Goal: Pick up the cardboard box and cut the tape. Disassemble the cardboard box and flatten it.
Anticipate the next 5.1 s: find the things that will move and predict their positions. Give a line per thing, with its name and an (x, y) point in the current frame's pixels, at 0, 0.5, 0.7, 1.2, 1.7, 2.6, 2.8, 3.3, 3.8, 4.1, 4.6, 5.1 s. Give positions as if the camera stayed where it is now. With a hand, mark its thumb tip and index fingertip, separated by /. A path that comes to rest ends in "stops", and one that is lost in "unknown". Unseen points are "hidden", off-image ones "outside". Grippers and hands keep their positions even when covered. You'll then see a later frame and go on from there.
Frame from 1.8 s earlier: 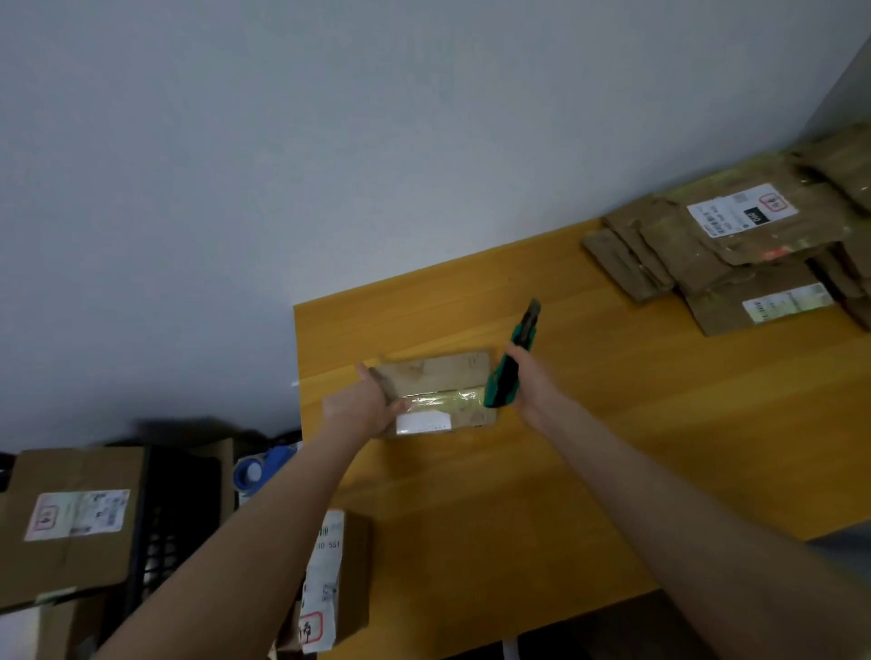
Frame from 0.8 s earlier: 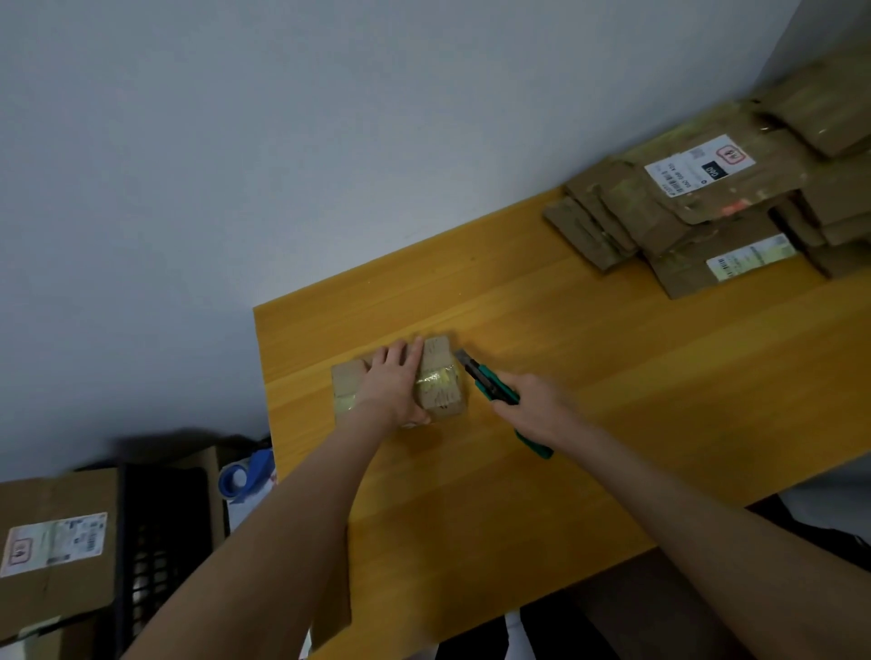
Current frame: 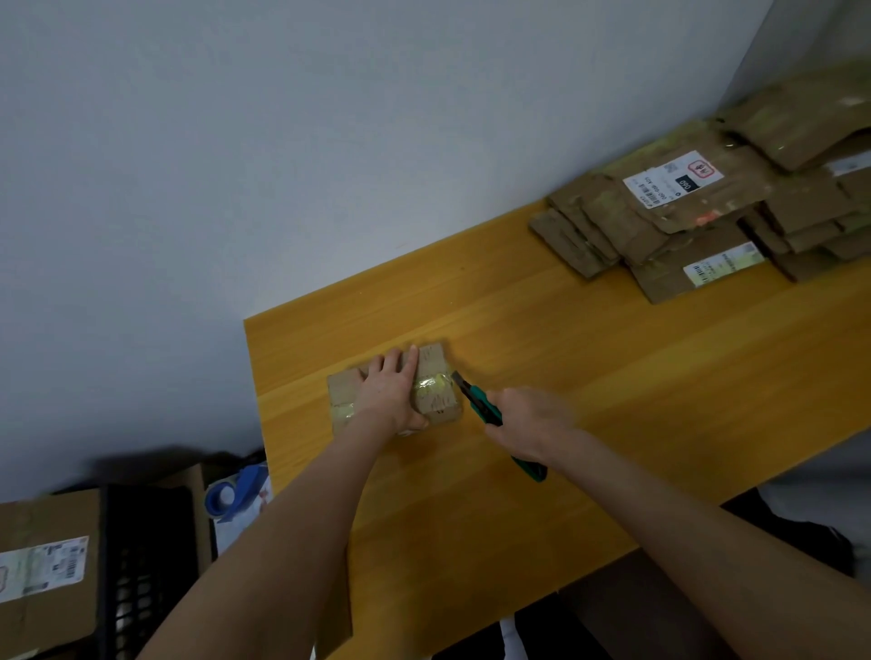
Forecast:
taped cardboard box with printed logo: (393, 391) (414, 391) (422, 408) (432, 394) (428, 395) (433, 392) (436, 394) (451, 387) (443, 391) (444, 391) (442, 392) (434, 309)
green utility knife: (498, 425) (500, 391) (456, 378) (456, 373) (412, 386) (466, 414) (494, 367) (528, 365) (543, 375) stops
left hand: (427, 422)/(411, 341) (433, 376)/(381, 328) (424, 382)/(378, 343) (419, 381)/(366, 355) (413, 385)/(366, 353) (409, 386)/(365, 352) (411, 387)/(370, 352) (449, 380)/(387, 347) (450, 383)/(383, 357) (440, 385)/(392, 365) (426, 387)/(405, 375) (432, 317)/(386, 270)
right hand: (485, 416)/(491, 407) (489, 380)/(494, 391) (448, 366)/(451, 380) (448, 361)/(461, 367) (429, 387)/(426, 369) (480, 424)/(467, 383) (499, 374)/(500, 337) (524, 368)/(528, 346) (459, 383)/(477, 374) (462, 381)/(476, 373) (458, 384)/(474, 379) (428, 323)/(480, 288)

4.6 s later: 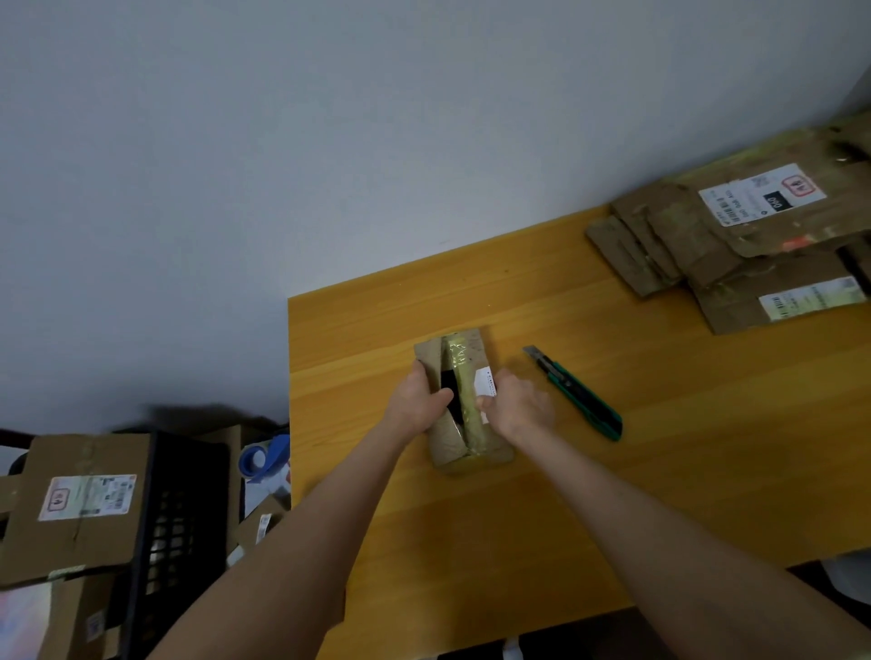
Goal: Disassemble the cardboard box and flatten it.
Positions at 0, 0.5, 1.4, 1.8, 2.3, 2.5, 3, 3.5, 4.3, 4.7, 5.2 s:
taped cardboard box with printed logo: (463, 397) (461, 313) (448, 320) (460, 308) (454, 343) (456, 337) (460, 319) (466, 324) (441, 324) (439, 298) (448, 309)
left hand: (446, 390)/(428, 374) (457, 321)/(416, 267) (397, 313)/(418, 293) (418, 312)/(412, 249) (392, 297)/(400, 273) (402, 290)/(408, 266) (387, 331)/(392, 341) (398, 313)/(399, 323) (373, 280)/(376, 300) (406, 319)/(358, 283) (333, 275)/(380, 313)
right hand: (480, 392)/(498, 388) (454, 326)/(515, 296) (501, 309)/(495, 305) (485, 289)/(523, 260) (529, 259)/(523, 286) (481, 295)/(494, 302) (524, 285)/(524, 300) (524, 301)/(525, 304) (512, 260)/(506, 278) (531, 260)/(521, 288) (556, 305)/(537, 300)

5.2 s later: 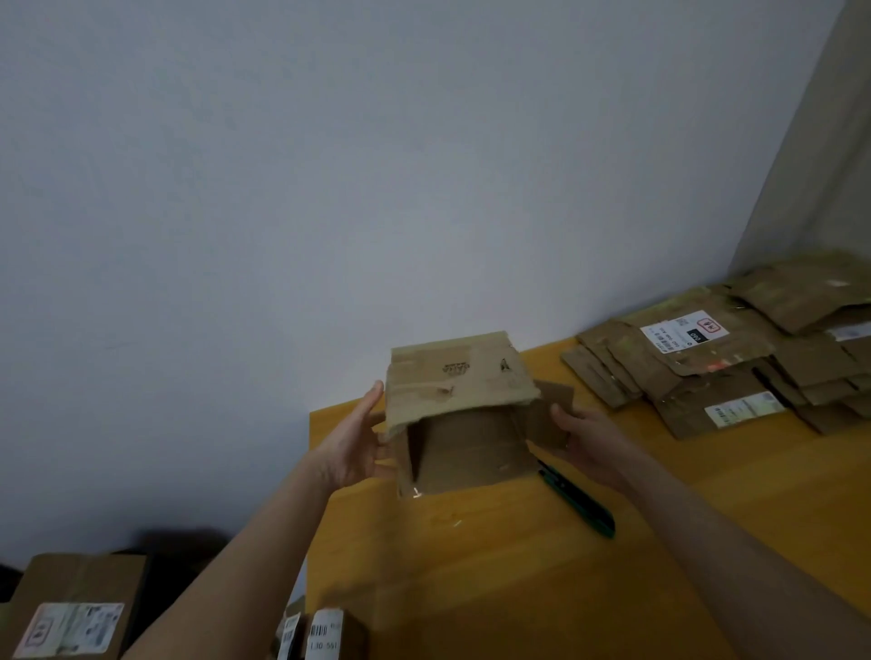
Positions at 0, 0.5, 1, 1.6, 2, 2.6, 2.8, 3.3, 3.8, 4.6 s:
taped cardboard box with printed logo: (465, 412) (469, 431) (473, 429) (465, 449) (446, 506) (483, 498) (481, 499) (480, 495) (483, 501) (528, 499)
left hand: (384, 386)/(411, 417) (421, 437)/(443, 397) (443, 436)/(426, 393) (404, 435)/(404, 431) (390, 503)/(374, 511) (470, 494)/(457, 460) (471, 513)/(458, 483) (472, 512)/(457, 482) (470, 510)/(457, 478) (465, 492)/(424, 481)
right hand: (546, 408)/(531, 406) (523, 419)/(534, 405) (537, 400)/(528, 397) (510, 447)/(542, 428) (500, 508)/(522, 467) (482, 498)/(488, 459) (481, 507)/(487, 467) (481, 504)/(487, 466) (484, 509)/(486, 469) (570, 515)/(608, 464)

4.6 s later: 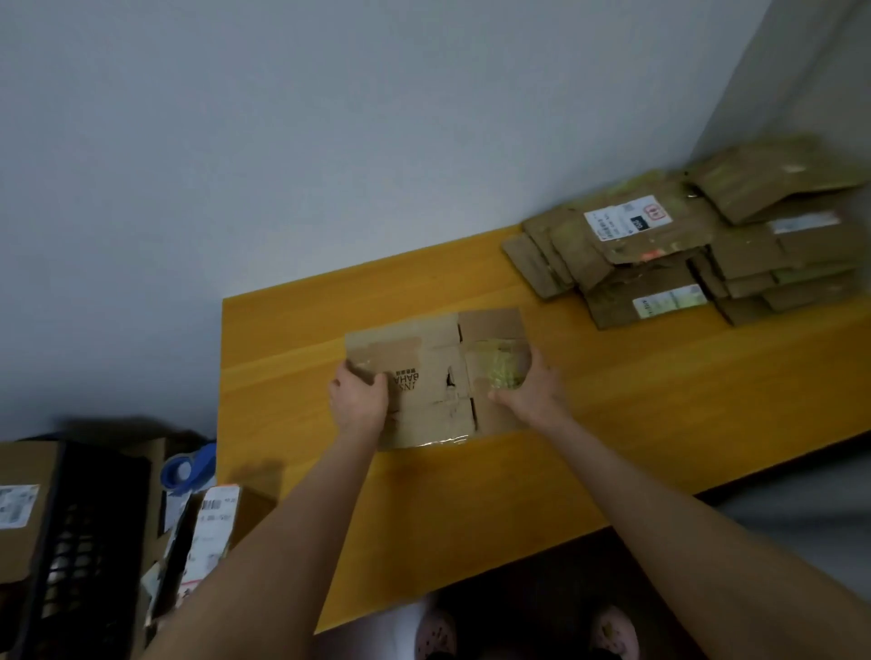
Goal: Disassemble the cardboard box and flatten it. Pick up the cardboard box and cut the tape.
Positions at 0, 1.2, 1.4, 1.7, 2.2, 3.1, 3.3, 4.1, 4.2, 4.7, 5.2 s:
taped cardboard box with printed logo: (440, 378) (720, 353) (737, 354) (754, 348) (773, 345) stops
small cardboard box with white label: (223, 536) (223, 536) (223, 536) (223, 536) (223, 536) (223, 536) (239, 545) (355, 362) (372, 360) (400, 355) (419, 360)
left hand: (382, 372)/(341, 362) (706, 337)/(676, 344) (742, 340)/(696, 332) (753, 358)/(708, 330) (680, 396)/(639, 354) (308, 512)/(235, 471) (270, 508)/(173, 477) (331, 334)/(343, 336) (347, 333)/(355, 331) (400, 380)/(402, 316) (412, 376)/(434, 319)
right hand: (485, 394)/(531, 346) (830, 349)/(864, 304) (832, 341)/(864, 294) (829, 336)/(836, 291) (727, 351)/(712, 301) (372, 477)/(354, 423) (320, 465)/(306, 417) (356, 338)/(378, 351) (364, 348)/(403, 344) (403, 352)/(424, 322) (500, 381)/(499, 358)

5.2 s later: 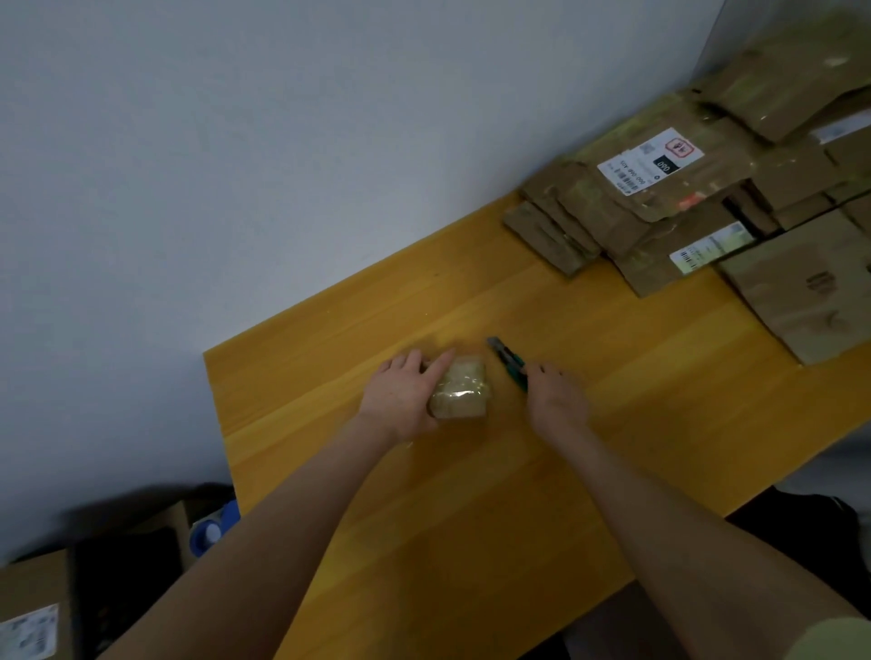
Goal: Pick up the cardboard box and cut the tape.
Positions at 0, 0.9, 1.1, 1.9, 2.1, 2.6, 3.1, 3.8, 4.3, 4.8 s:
green utility knife: (521, 373) (470, 431) (466, 429) (476, 448) (483, 462) (471, 376) (460, 359) (474, 388) (454, 438) (448, 437)
small cardboard box with white label: (442, 389) (391, 396) (390, 399) (390, 401) (388, 399) (426, 396) (423, 407) (423, 397) stops
left hand: (441, 414)/(451, 342) (387, 433)/(382, 362) (388, 434)/(382, 363) (388, 430)/(383, 363) (388, 432)/(382, 365) (436, 404)/(400, 359) (401, 389)/(384, 343) (405, 381)/(389, 351) (409, 379)/(397, 344) (403, 376)/(396, 347)
right hand: (538, 392)/(530, 365) (455, 430)/(459, 384) (450, 428)/(451, 383) (460, 450)/(449, 403) (468, 461)/(462, 434) (453, 365)/(451, 368) (441, 356)/(453, 352) (454, 378)/(469, 397) (436, 435)/(443, 372) (430, 431)/(432, 370)

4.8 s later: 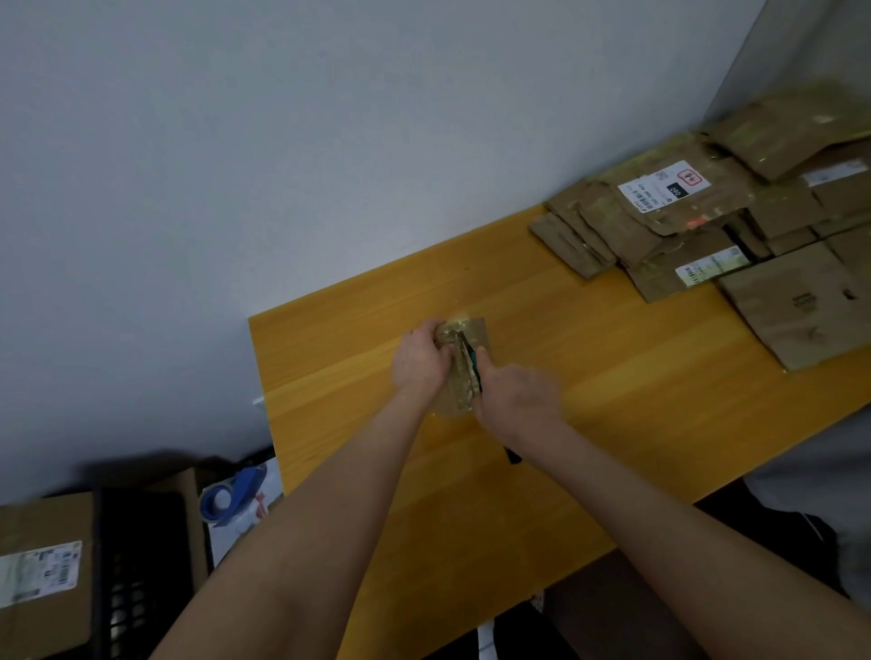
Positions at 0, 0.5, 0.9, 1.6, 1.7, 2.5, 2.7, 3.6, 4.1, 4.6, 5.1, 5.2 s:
green utility knife: (486, 391) (473, 404) (486, 427) (473, 372) (447, 369) (472, 413) (476, 412) (476, 430) (490, 401) (496, 412) (499, 396) (510, 397)
small cardboard box with white label: (460, 367) (449, 370) (443, 375) (422, 376) (399, 381) (396, 386) (397, 384) (396, 385) (390, 401) (386, 412) stops
left hand: (446, 341)/(440, 317) (431, 354)/(422, 338) (420, 364)/(405, 356) (402, 375)/(370, 367) (386, 387)/(346, 375) (407, 413)/(404, 349) (406, 411)/(405, 347) (407, 407)/(402, 345) (413, 405)/(364, 373) (410, 408)/(349, 376) stops
right hand: (473, 382)/(477, 332) (467, 395)/(468, 379) (480, 416)/(481, 414) (466, 361)/(466, 366) (442, 359)/(443, 363) (466, 407)/(461, 375) (470, 410)/(464, 371) (471, 428)/(467, 388) (487, 404)/(495, 394) (487, 411)/(510, 411) (499, 386)/(498, 419) (508, 390)/(507, 402)

